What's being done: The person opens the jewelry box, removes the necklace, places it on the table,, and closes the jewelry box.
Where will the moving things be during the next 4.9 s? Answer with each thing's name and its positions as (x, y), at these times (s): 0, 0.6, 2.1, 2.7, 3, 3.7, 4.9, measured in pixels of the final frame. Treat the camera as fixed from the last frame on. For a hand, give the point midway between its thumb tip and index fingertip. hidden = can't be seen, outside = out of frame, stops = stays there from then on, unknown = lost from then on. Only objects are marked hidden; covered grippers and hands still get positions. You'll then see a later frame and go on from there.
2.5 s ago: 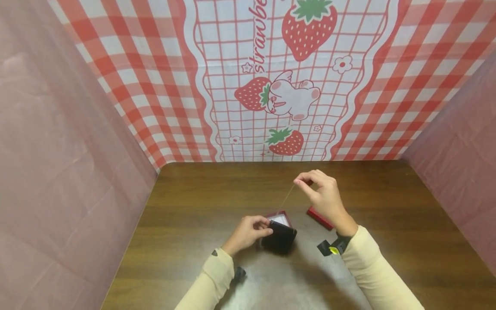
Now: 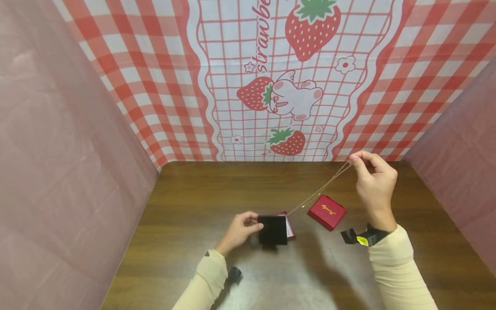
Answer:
thin chain necklace with pendant: (321, 189) (342, 177) (327, 178) (321, 184) (315, 178) (297, 198) (298, 211)
right hand: (356, 155) (353, 158) (334, 165) (326, 171) (322, 163) (306, 207) (305, 235)

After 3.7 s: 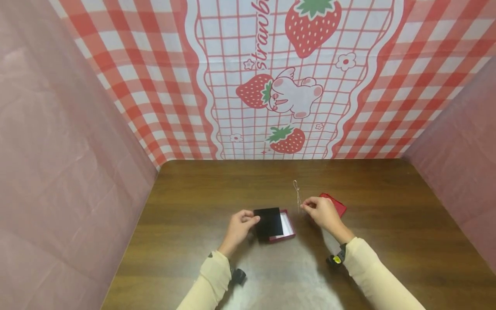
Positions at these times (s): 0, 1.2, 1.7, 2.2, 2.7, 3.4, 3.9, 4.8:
thin chain necklace with pendant: (298, 196) (299, 211) (300, 212) (301, 213) (301, 205) stops
right hand: (306, 205) (306, 233) (307, 237) (307, 236) (302, 235) (299, 235) (299, 233) (295, 227)

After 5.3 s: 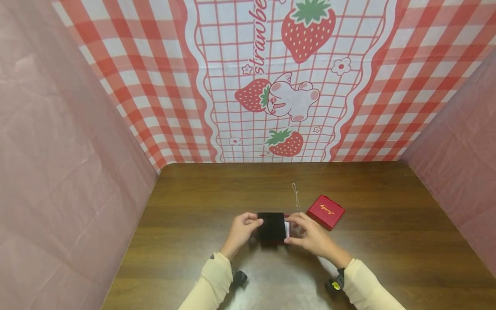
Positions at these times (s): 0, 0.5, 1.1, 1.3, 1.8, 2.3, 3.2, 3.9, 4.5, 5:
red jewelry box base: (287, 229) (286, 229) (287, 228) (287, 228) (287, 229) (288, 229) (275, 239) (274, 239) (274, 238) (275, 231)

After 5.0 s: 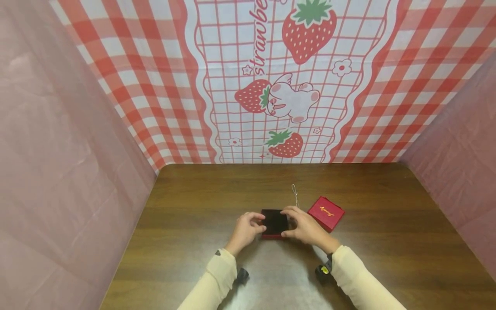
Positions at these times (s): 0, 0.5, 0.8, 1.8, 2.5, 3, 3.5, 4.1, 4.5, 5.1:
right hand: (285, 223) (283, 218) (283, 218) (282, 221) (281, 222) (284, 223) (284, 223) (283, 218) (289, 213) (297, 210)

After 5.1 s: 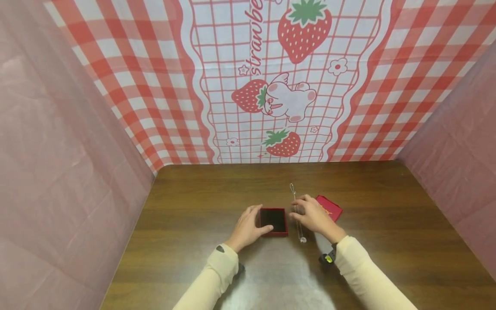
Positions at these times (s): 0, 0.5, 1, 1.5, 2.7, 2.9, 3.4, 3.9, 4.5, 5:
red box lid with gold lettering: (329, 208) (329, 208) (329, 208) (315, 209) (320, 210) (320, 211) (321, 211) (321, 210) (320, 207) (314, 207)
right hand: (295, 209) (299, 207) (307, 204) (314, 205) (329, 213) (329, 213) (329, 213) (329, 213) (328, 209) (322, 208)

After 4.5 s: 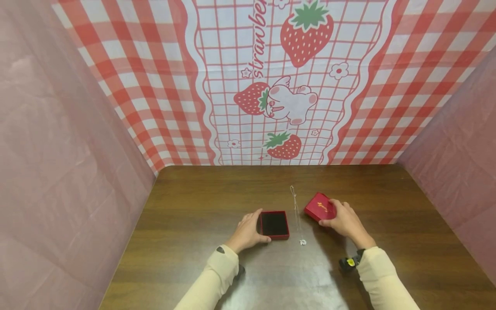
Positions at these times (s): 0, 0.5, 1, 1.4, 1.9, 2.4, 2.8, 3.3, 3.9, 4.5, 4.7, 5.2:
red jewelry box base: (274, 226) (274, 225) (274, 225) (274, 225) (274, 226) (273, 227) (269, 227) (265, 227) (263, 225) hidden hidden hidden
red box lid with gold lettering: (321, 208) (315, 208) (309, 209) (303, 210) (299, 212) (294, 214) (290, 216) (284, 219) (280, 221) stops
right hand: (328, 211) (323, 210) (316, 211) (311, 212) (306, 213) (302, 216) (297, 217) (292, 220) (288, 222) (283, 222) stops

